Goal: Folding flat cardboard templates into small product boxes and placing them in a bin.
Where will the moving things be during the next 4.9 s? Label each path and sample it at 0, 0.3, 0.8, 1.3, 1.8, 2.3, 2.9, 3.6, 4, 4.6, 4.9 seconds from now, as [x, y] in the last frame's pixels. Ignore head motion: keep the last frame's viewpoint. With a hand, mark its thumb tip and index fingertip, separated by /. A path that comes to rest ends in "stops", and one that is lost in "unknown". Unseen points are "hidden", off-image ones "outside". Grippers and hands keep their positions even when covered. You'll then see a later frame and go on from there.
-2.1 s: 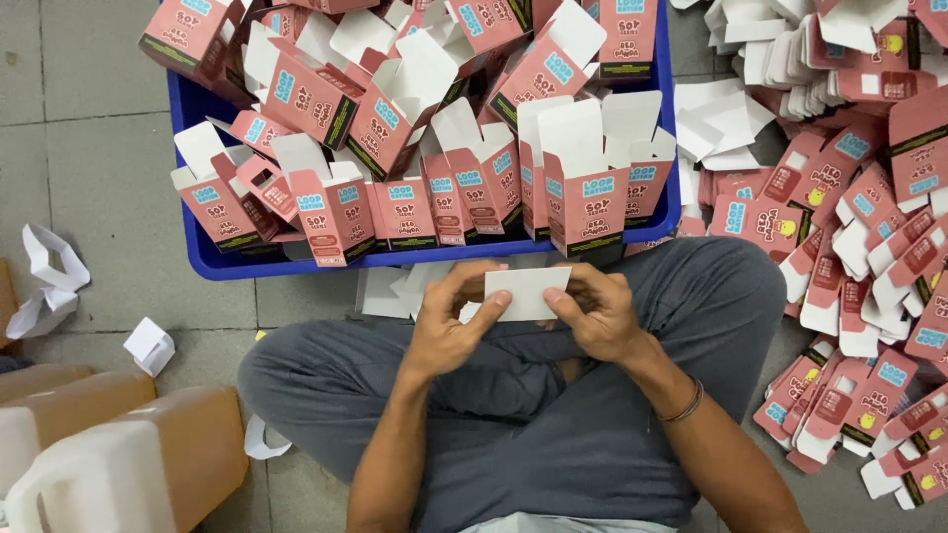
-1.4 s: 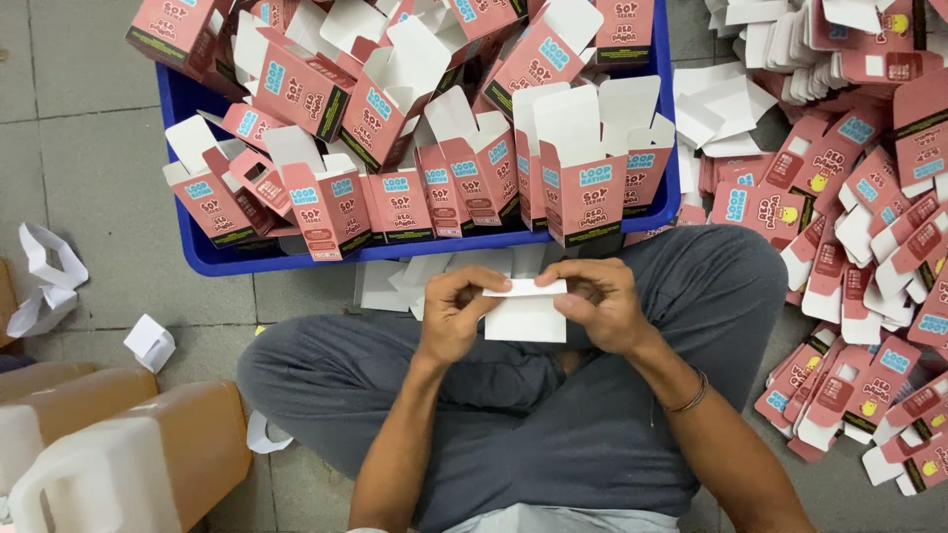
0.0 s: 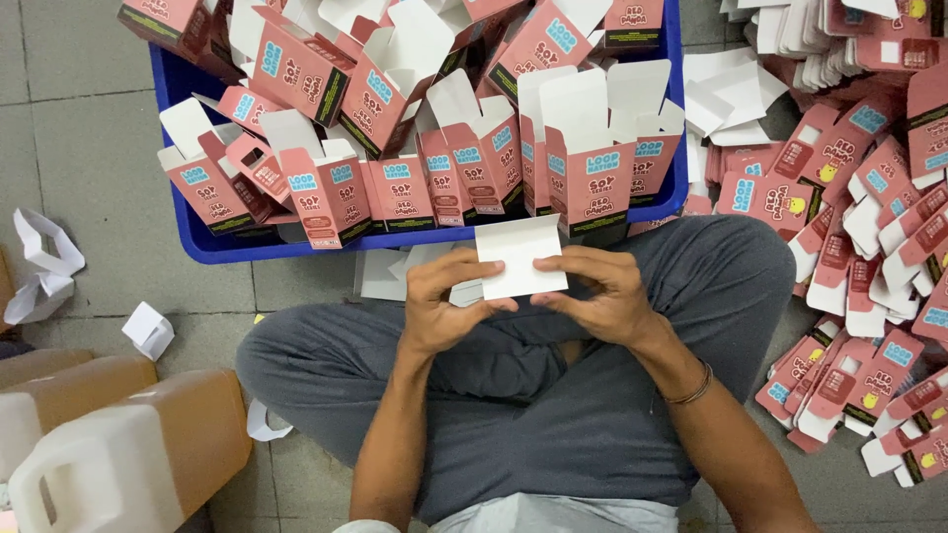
white cardboard insert: [520, 258] [525, 259] [496, 267] [470, 260] [518, 189] [535, 221] [569, 254] [575, 254] [562, 258] [590, 262] [596, 280]
pink product box: [588, 167] [588, 167] [588, 167] [557, 195] [564, 227] [550, 245] [571, 249] [570, 244] [558, 251] [594, 258] [595, 266]
left hand: [514, 299]/[504, 269] [516, 290]/[502, 274] [498, 300]/[472, 243] [462, 286]/[431, 223] [513, 223]/[476, 142] [542, 273]/[526, 209] [586, 284]/[585, 250] [580, 281]/[583, 253] [584, 285]/[578, 251] [571, 271]/[597, 262] [565, 274]/[602, 275]
right hand: [540, 294]/[539, 265] [542, 284]/[544, 277] [566, 278]/[598, 235] [547, 233]/[617, 153] [548, 264]/[609, 171] [546, 278]/[606, 200] [554, 280]/[645, 222] [556, 287]/[646, 233] [563, 296]/[633, 245] [569, 267]/[648, 244] [569, 285]/[654, 246]

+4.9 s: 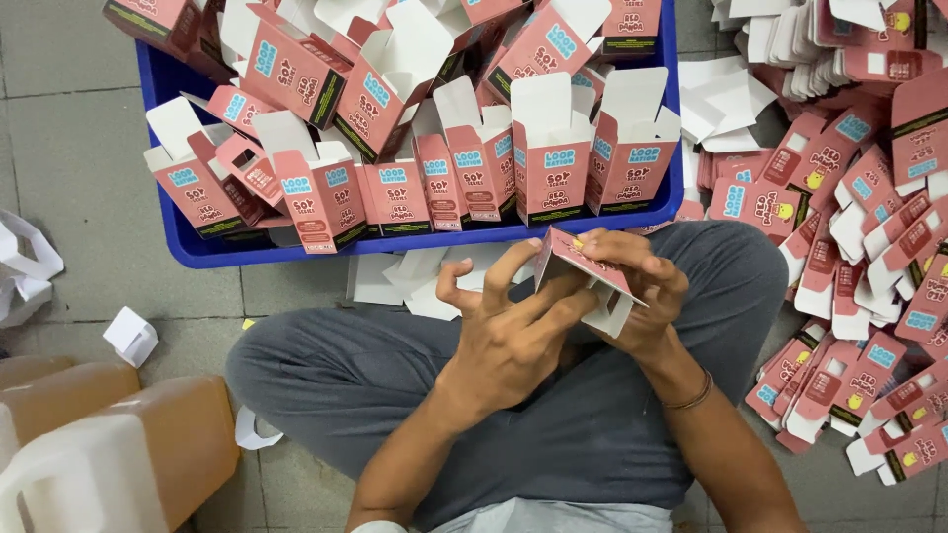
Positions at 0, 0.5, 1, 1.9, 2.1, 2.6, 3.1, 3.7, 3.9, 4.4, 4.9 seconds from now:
white cardboard insert: [590, 298] [592, 275] hidden hidden hidden hidden hidden hidden hidden hidden hidden
pink product box: [587, 281] [586, 266] [571, 253] [492, 216] [486, 197] outside outside stops
pink foldable box template: [918, 130] [918, 130] [918, 130] [918, 130] [918, 130] [918, 130] [918, 130] [918, 130] [918, 130] [932, 108] [846, 175]
left hand: [559, 291]/[596, 292] [571, 297]/[619, 279] [543, 320]/[519, 230] [495, 262]/[458, 189] [490, 239]/[456, 169] outside [634, 208]/[611, 178] [586, 354]/[592, 331] [588, 354]/[592, 327] [571, 345]/[571, 315] [608, 348]/[614, 307]
right hand: [562, 301]/[645, 263] [555, 290]/[599, 239] [528, 303]/[648, 221] [540, 300]/[636, 205] [587, 255]/[669, 190] [686, 213]/[736, 194] [673, 213]/[738, 197] [940, 235]/outside [894, 185]/outside [886, 151]/outside [790, 243]/[904, 127]

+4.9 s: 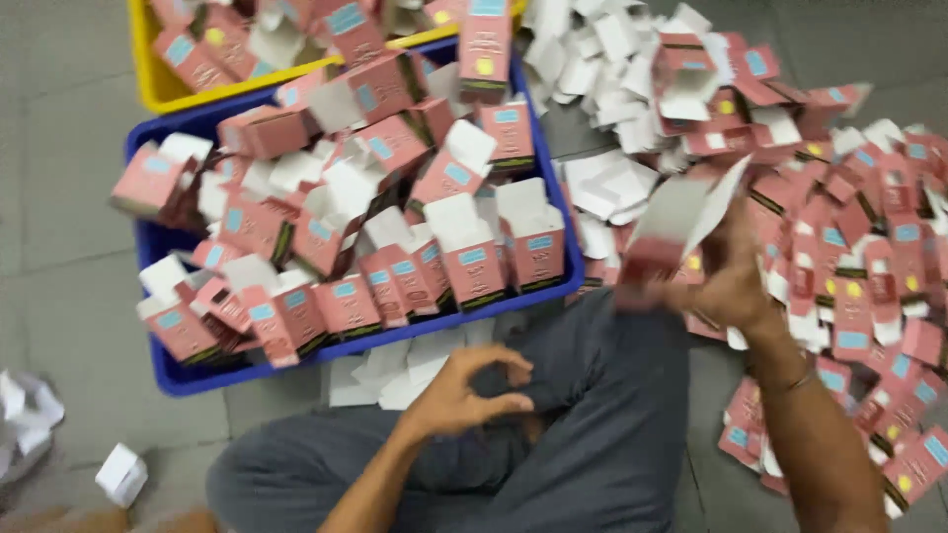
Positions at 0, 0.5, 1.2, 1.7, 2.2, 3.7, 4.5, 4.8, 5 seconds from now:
pink foldable box template: [678, 237] [463, 331] [424, 298] [439, 330] [435, 344] [441, 361] [450, 356] [445, 359] [436, 345]
left hand: [525, 407]/[525, 371] [450, 345]/[445, 289] [440, 335]/[395, 280] [431, 341]/[417, 305] [422, 337]/[397, 297] [430, 340]/[427, 317] [439, 348]/[426, 337] [438, 353]/[420, 316] [432, 334]/[406, 306]
right hand: [646, 295]/[687, 201] [493, 350]/[473, 284] [451, 325]/[444, 282] [453, 339]/[456, 304] [451, 330]/[464, 291] [448, 339]/[449, 307] [456, 334]/[453, 320] [447, 342]/[444, 302] [419, 400]/[420, 289]

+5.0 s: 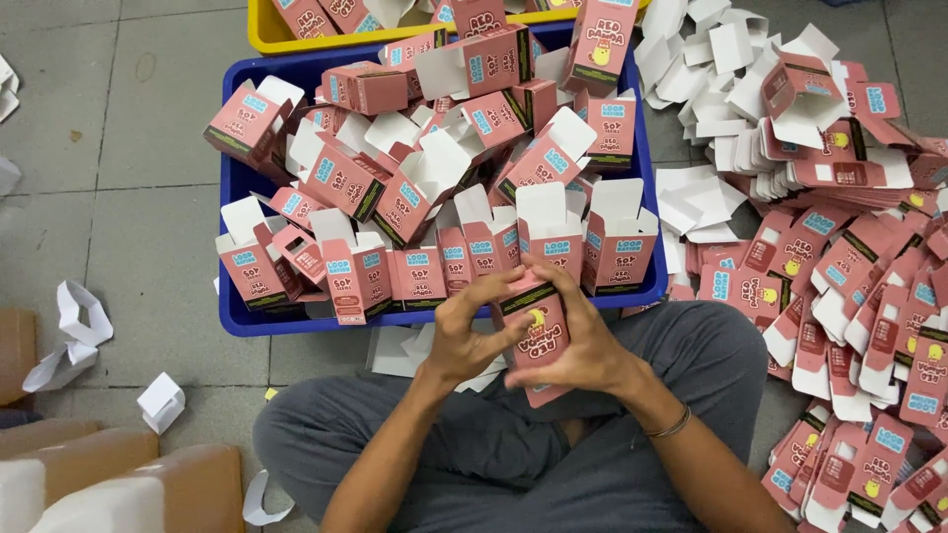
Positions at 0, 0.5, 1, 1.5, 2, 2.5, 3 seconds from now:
pink foldable box template: [536, 329] [540, 323] [542, 316] [534, 293] [574, 279] [564, 264] [559, 254]
left hand: [534, 317]/[516, 285] [541, 323]/[524, 307] [527, 336]/[528, 267] [526, 337]/[506, 283] [537, 348]/[527, 272] [493, 383]/[492, 354] [513, 356]/[506, 328]
right hand: [507, 380]/[530, 271] [507, 346]/[530, 282] [528, 351]/[544, 251] [648, 308]/[560, 241] [566, 321]/[580, 266] [550, 298]/[570, 259] [546, 292]/[564, 245]

